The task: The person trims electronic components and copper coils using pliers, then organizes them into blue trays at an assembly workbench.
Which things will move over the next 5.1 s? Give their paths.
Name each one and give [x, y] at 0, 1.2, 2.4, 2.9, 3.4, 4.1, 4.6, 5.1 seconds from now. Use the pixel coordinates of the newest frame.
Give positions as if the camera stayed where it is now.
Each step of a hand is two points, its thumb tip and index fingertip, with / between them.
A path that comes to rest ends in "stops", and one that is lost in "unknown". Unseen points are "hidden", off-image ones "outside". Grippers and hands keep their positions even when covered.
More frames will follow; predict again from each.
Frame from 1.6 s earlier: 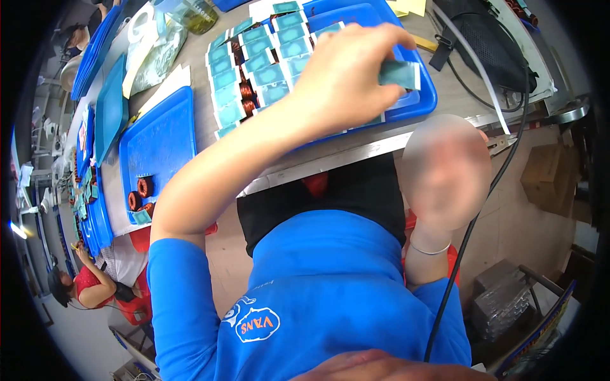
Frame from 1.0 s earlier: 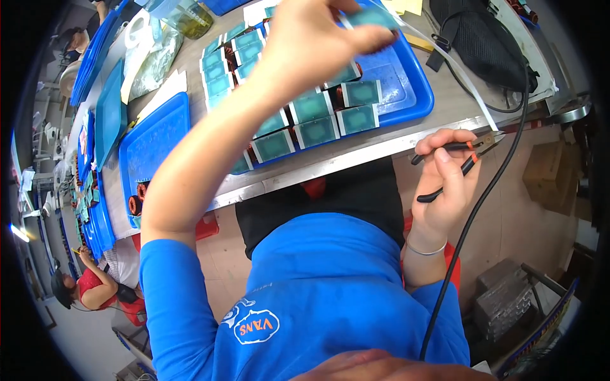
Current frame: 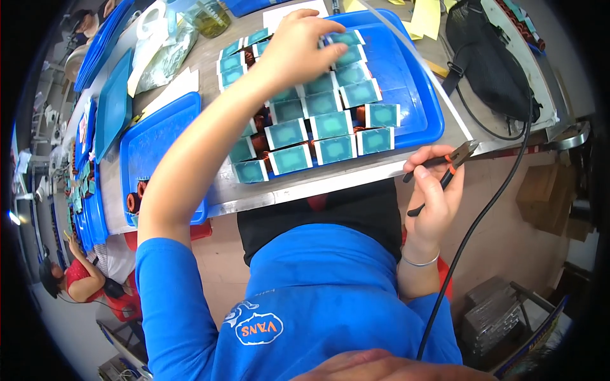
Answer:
copper coil on green board: [345, 40] [294, 58] hidden hidden hidden hidden hidden hidden
copper coil on green board: [142, 217] [142, 217] [284, 200] [287, 206] [290, 206] [282, 207] [246, 202] [246, 210]
black and orange cutting pliers: [448, 166] [360, 190] [367, 182] [360, 196] [359, 199] [360, 200] [336, 213] [310, 223]
long white tape strip: [419, 62] [351, 39] [332, 116] [338, 125] [339, 127] [349, 124] [326, 126] [322, 124]
left hand: [345, 51]/[344, 30] [180, 187]/[168, 167] [307, 228]/[281, 162] [291, 244]/[279, 168] [290, 243]/[285, 171] [290, 236]/[281, 174] [266, 227]/[246, 168] [268, 221]/[245, 182]
right hand: [421, 169]/[432, 151] [322, 197]/[343, 183] [329, 205]/[340, 178] [317, 212]/[331, 189] [316, 212]/[330, 190] [321, 203]/[326, 184] [319, 222]/[318, 196] [312, 228]/[297, 210]

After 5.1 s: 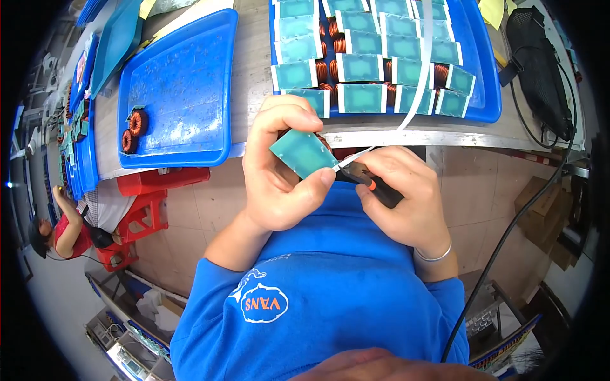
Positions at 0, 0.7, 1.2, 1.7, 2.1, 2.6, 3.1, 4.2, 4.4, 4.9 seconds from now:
copper coil on green board: [303, 154] [298, 174] [351, 178] [354, 180] [354, 150] [349, 161] hidden [347, 166] stops
black and orange cutting pliers: [369, 181] [368, 190] [483, 167] [475, 153] [464, 143] [448, 147] [447, 152] [445, 153] [448, 160] [445, 154]
long white tape strip: [425, 69] [443, 67] [482, 79] [460, 81] [439, 80] [430, 78] [436, 79] [429, 77] [438, 79] [429, 77]
left hand: [326, 172]/[309, 116] [341, 181]/[338, 169] [370, 228]/[364, 134] [368, 209]/[366, 125] [350, 171]/[340, 92] [348, 206]/[356, 117] unknown
right hand: [367, 187]/[358, 162] [368, 200]/[361, 177] [424, 166]/[455, 147] [425, 168]/[449, 139] [417, 156]/[432, 135] [399, 161]/[417, 135] [396, 164]/[414, 139] [394, 163]/[418, 143] [395, 165]/[419, 147] [394, 162]/[416, 141]

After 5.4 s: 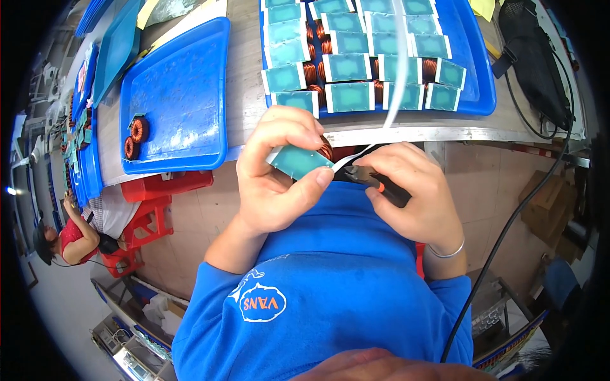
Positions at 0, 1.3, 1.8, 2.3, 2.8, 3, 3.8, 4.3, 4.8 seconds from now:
copper coil on green board: [300, 161] outside outside stops
copper coil on green board: [138, 129] [138, 129] [138, 129] [138, 129] [138, 129] [138, 129] [151, 114] [351, 139] [350, 149]
black and orange cutting pliers: [376, 180] [481, 143] [483, 140] [393, 165] [419, 152] [429, 163] [416, 170] [468, 157] [453, 146]
long white tape strip: [401, 71] [476, 28] [473, 30] [375, 29] [417, 12] outside [414, 0] [457, 40] [437, 54]
left hand: [326, 172]/[314, 139] outside outside [375, 149]/[375, 124] [339, 165]/[340, 162] [284, 143]/[283, 119] [162, 108]/[141, 97] [364, 170]/[353, 96] [368, 193]/[351, 100]
right hand: [379, 189]/[367, 164] [452, 147]/[461, 125] [454, 145]/[465, 123] [379, 169]/[378, 142] [363, 163]/[386, 143] [375, 157]/[403, 146] [361, 176]/[384, 159] [422, 173]/[450, 138] [404, 163]/[427, 130]

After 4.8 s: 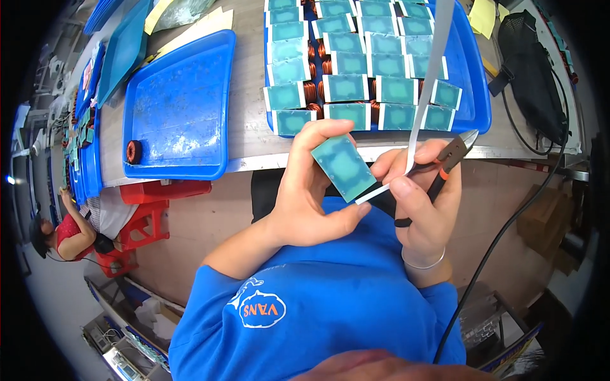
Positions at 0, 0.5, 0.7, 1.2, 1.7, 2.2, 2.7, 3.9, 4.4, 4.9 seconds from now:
copper coil on green board: [344, 168] [339, 172] [340, 171] [341, 173] [338, 176] [286, 159] [291, 172] [322, 194] [332, 187] [342, 184]
black and orange cutting pliers: [443, 167] [433, 172] [432, 173] [432, 176] [423, 179] [363, 197] [359, 196] [400, 188] [385, 189] [434, 173]
long white tape strip: [431, 76] [418, 83] [421, 85] [424, 86] [431, 89] [406, 88] [377, 92] [357, 66] [479, 71] outside
left hand: [360, 210]/[346, 121] [329, 218]/[338, 129] [330, 215]/[340, 129] [338, 212]/[345, 134] [335, 210]/[338, 135] [312, 190]/[279, 110] [316, 190]/[288, 139] [350, 198]/[349, 188] [356, 225]/[339, 147] [348, 218]/[346, 163]
right hand: [395, 182]/[419, 151] [382, 185]/[406, 157] [381, 185]/[405, 157] [383, 181]/[403, 159] [380, 178]/[403, 152] [363, 206]/[357, 179] [359, 203]/[349, 175] [359, 193]/[377, 168] [381, 191]/[383, 177] [404, 191]/[417, 151]

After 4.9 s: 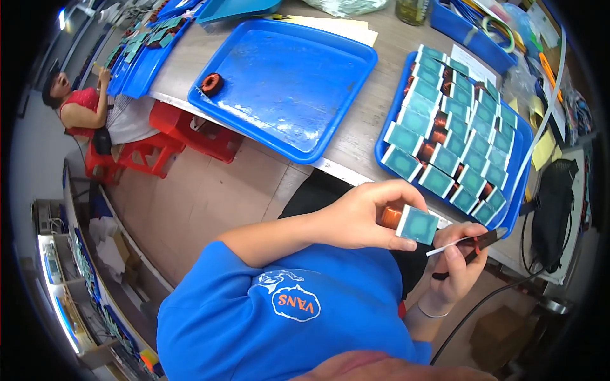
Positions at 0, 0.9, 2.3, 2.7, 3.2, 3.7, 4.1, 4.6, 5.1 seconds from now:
copper coil on green board: [416, 225] [413, 212] [403, 202] [251, 278] [200, 315] [217, 322] [250, 308] [305, 288] [243, 91]
black and orange cutting pliers: [474, 246] [474, 229] [466, 213] [465, 212] [466, 232] [455, 223] [463, 220] [454, 209] [454, 214]
long white tape strip: [536, 143] [491, 119] [502, 115] [496, 110] [520, 103] [502, 103] [483, 151] [503, 121] [486, 138]
left hand: [406, 252]/[424, 212] [413, 240]/[431, 181] [406, 230]/[412, 179] [240, 303]/[302, 287] [217, 330]/[218, 352] [228, 333]/[233, 354] [235, 316]/[278, 329] [295, 303]/[342, 290] [254, 105]/[243, 70]
right hand: [449, 250]/[469, 227] [451, 237]/[469, 200] [443, 215]/[458, 192] [442, 217]/[456, 193] [445, 235]/[462, 209] [432, 228]/[447, 200] [438, 220]/[453, 193] [430, 214]/[444, 190] [432, 219]/[445, 194]

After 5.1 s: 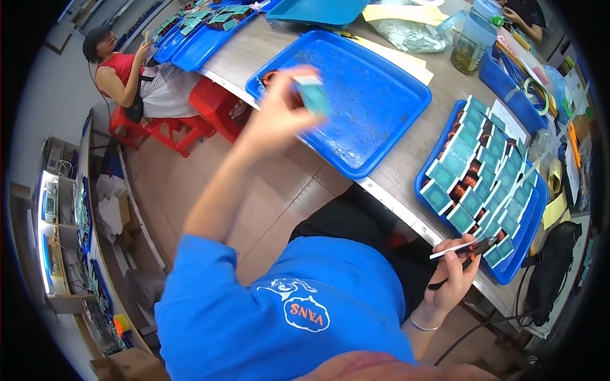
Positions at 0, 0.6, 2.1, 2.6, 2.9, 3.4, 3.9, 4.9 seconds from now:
copper coil on green board: [312, 96] [229, 55] [433, 242] [429, 241] [427, 242] [422, 241] [426, 242] [433, 239]
black and orange cutting pliers: [470, 252] [466, 236] [476, 270] [473, 272] [466, 284] [467, 272] [473, 272] [474, 271]
long white tape strip: [510, 190] [515, 171] [501, 229] [500, 225] [514, 227] [520, 164] [500, 210] [499, 203]
left hand: [320, 113]/[315, 77] [238, 49]/[233, 44] [416, 271]/[447, 210] [414, 269]/[447, 215] [413, 265]/[443, 217] [409, 263]/[440, 218] [419, 265]/[443, 211] [418, 260]/[449, 220]
right hand: [450, 254]/[465, 234] [445, 241]/[458, 218] [447, 264]/[469, 242] [442, 263]/[467, 243] [444, 264]/[489, 248] [452, 260]/[494, 251] [449, 260]/[495, 239] [453, 255]/[493, 241]

